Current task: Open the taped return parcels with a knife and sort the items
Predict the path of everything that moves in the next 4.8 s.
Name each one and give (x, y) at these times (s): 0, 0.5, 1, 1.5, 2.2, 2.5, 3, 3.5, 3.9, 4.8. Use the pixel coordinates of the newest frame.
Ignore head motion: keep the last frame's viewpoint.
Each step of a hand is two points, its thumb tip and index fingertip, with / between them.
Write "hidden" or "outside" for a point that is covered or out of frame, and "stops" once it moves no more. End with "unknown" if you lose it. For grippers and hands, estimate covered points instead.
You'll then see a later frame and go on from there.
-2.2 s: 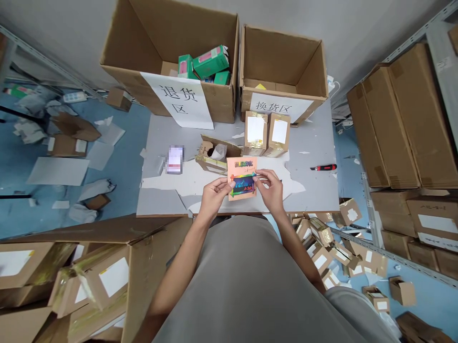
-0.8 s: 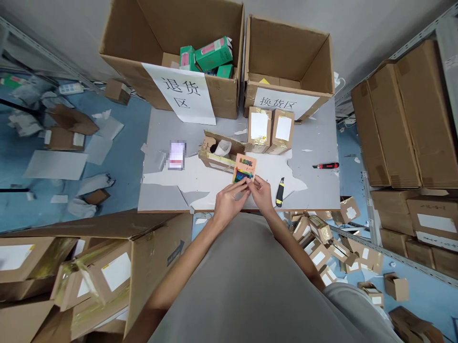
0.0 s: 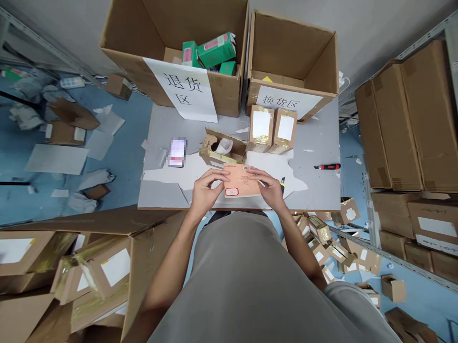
orange toy package: (241, 180) (240, 177) (240, 172) (249, 175) (249, 172) (271, 87) (268, 80) stops
opened cardboard box with packing: (223, 150) (223, 150) (223, 150) (223, 150) (223, 150) (223, 150) (223, 150) (232, 170) (282, 197) (350, 238)
left hand: (227, 181)/(228, 182) (227, 178)/(224, 179) (225, 169)/(226, 175) (248, 193)/(255, 194) (248, 171)/(244, 162) (259, 87)/(251, 78) unknown
right hand: (252, 179)/(247, 179) (255, 177)/(256, 175) (251, 174)/(249, 179) (238, 180)/(234, 178) (259, 175)/(261, 163) (291, 101)/(294, 92) (242, 170)/(246, 158) (246, 188)/(255, 173) (287, 217)/(299, 206) unknown

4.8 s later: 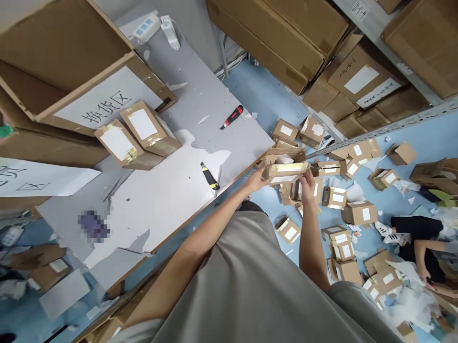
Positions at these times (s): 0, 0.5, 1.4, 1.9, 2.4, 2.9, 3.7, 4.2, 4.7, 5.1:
opened cardboard box with packing: (285, 166) (262, 175) hidden hidden hidden hidden hidden hidden hidden hidden
taped parcel with white labels: (150, 129) (150, 129) (150, 129) (150, 129) (150, 129) (147, 128) (170, 181) (161, 208) (159, 204) (162, 202)
left hand: (266, 181)/(266, 166) (231, 190)/(232, 188) (124, 233)/(139, 222) (95, 244)/(116, 229) (85, 242)/(102, 229) (115, 198)/(123, 191) (145, 214)/(143, 207) (156, 231)/(147, 223) (147, 227)/(151, 220) (140, 224)/(156, 222)

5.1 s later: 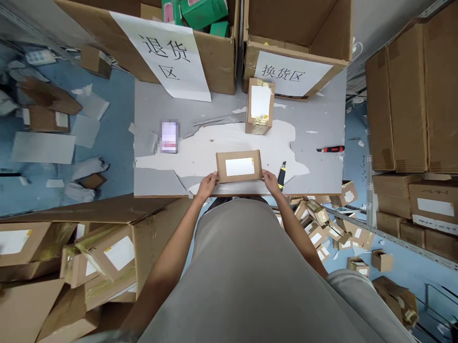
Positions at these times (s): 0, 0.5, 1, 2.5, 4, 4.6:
taped parcel with white labels: (239, 166) (240, 163) (240, 169) (254, 167) (218, 166) (237, 163)
left hand: (218, 171)/(220, 175) (220, 180)/(219, 175) (213, 170)/(216, 171) (253, 191)/(252, 180) (200, 177)/(197, 175) (218, 174)/(217, 175)
right hand: (261, 170)/(258, 173) (260, 176)/(259, 175) (266, 167)/(261, 170) (274, 168)/(270, 175) (220, 193)/(215, 186) (257, 177)/(256, 173)

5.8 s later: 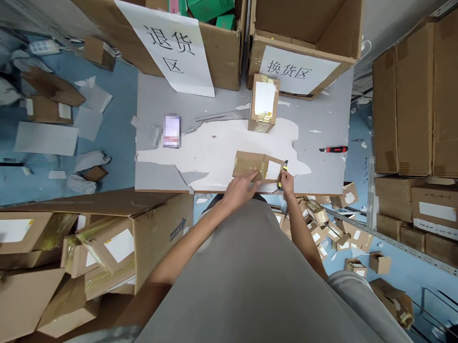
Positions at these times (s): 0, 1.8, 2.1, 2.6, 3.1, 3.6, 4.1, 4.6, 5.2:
taped parcel with white labels: (258, 168) (244, 163) (244, 163) (244, 163) (242, 165) (238, 164) stops
taped parcel with white labels: (264, 103) (266, 105) (286, 109) stops
yellow and black utility knife: (283, 174) (305, 170) (305, 170) (286, 171) (266, 168) (232, 164) (209, 162) (207, 161) (246, 160)
left hand: (260, 183)/(261, 171) (262, 129)/(260, 120) (284, 131)/(281, 121) (229, 163)/(217, 152) (223, 169)/(221, 159) (222, 169)/(223, 159) stops
right hand: (284, 167)/(278, 177) (269, 121)/(271, 116) (289, 128)/(292, 124) (280, 176)/(284, 171) unknown

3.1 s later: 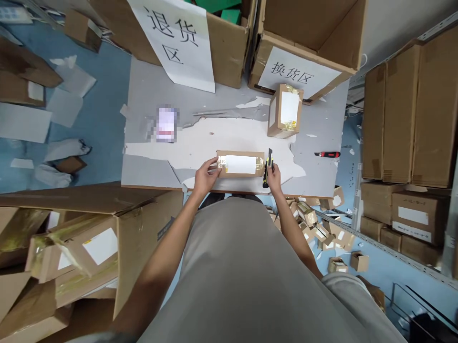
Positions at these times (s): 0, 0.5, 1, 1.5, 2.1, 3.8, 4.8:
yellow and black utility knife: (266, 169) (235, 164) (210, 160) (209, 159) (249, 161) (272, 171) (235, 179)

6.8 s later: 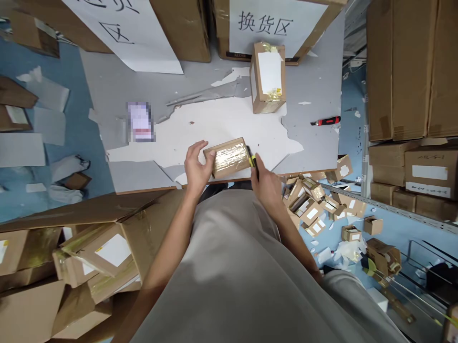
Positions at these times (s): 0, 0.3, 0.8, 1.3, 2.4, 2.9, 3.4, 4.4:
taped parcel with white labels: (228, 159) (229, 157) (230, 158) (229, 158) (229, 156) (220, 155) (218, 160) (235, 162)
yellow and black utility knife: (253, 162) (259, 160) (252, 158) (251, 157) (253, 173) (267, 154) (252, 154) (229, 163)
left hand: (218, 151)/(213, 144) (247, 158)/(247, 152) (246, 161)/(248, 154) (246, 162)/(250, 154) (243, 161)/(247, 153) (240, 170)/(238, 149) (205, 172)/(197, 157) (216, 167)/(215, 159)
right hand: (253, 171)/(255, 156) (259, 165)/(259, 151) (255, 166)/(254, 149) (255, 170)/(254, 149) (257, 182)/(255, 172) (266, 157)/(264, 158) (251, 153)/(250, 155) (236, 168)/(226, 162)

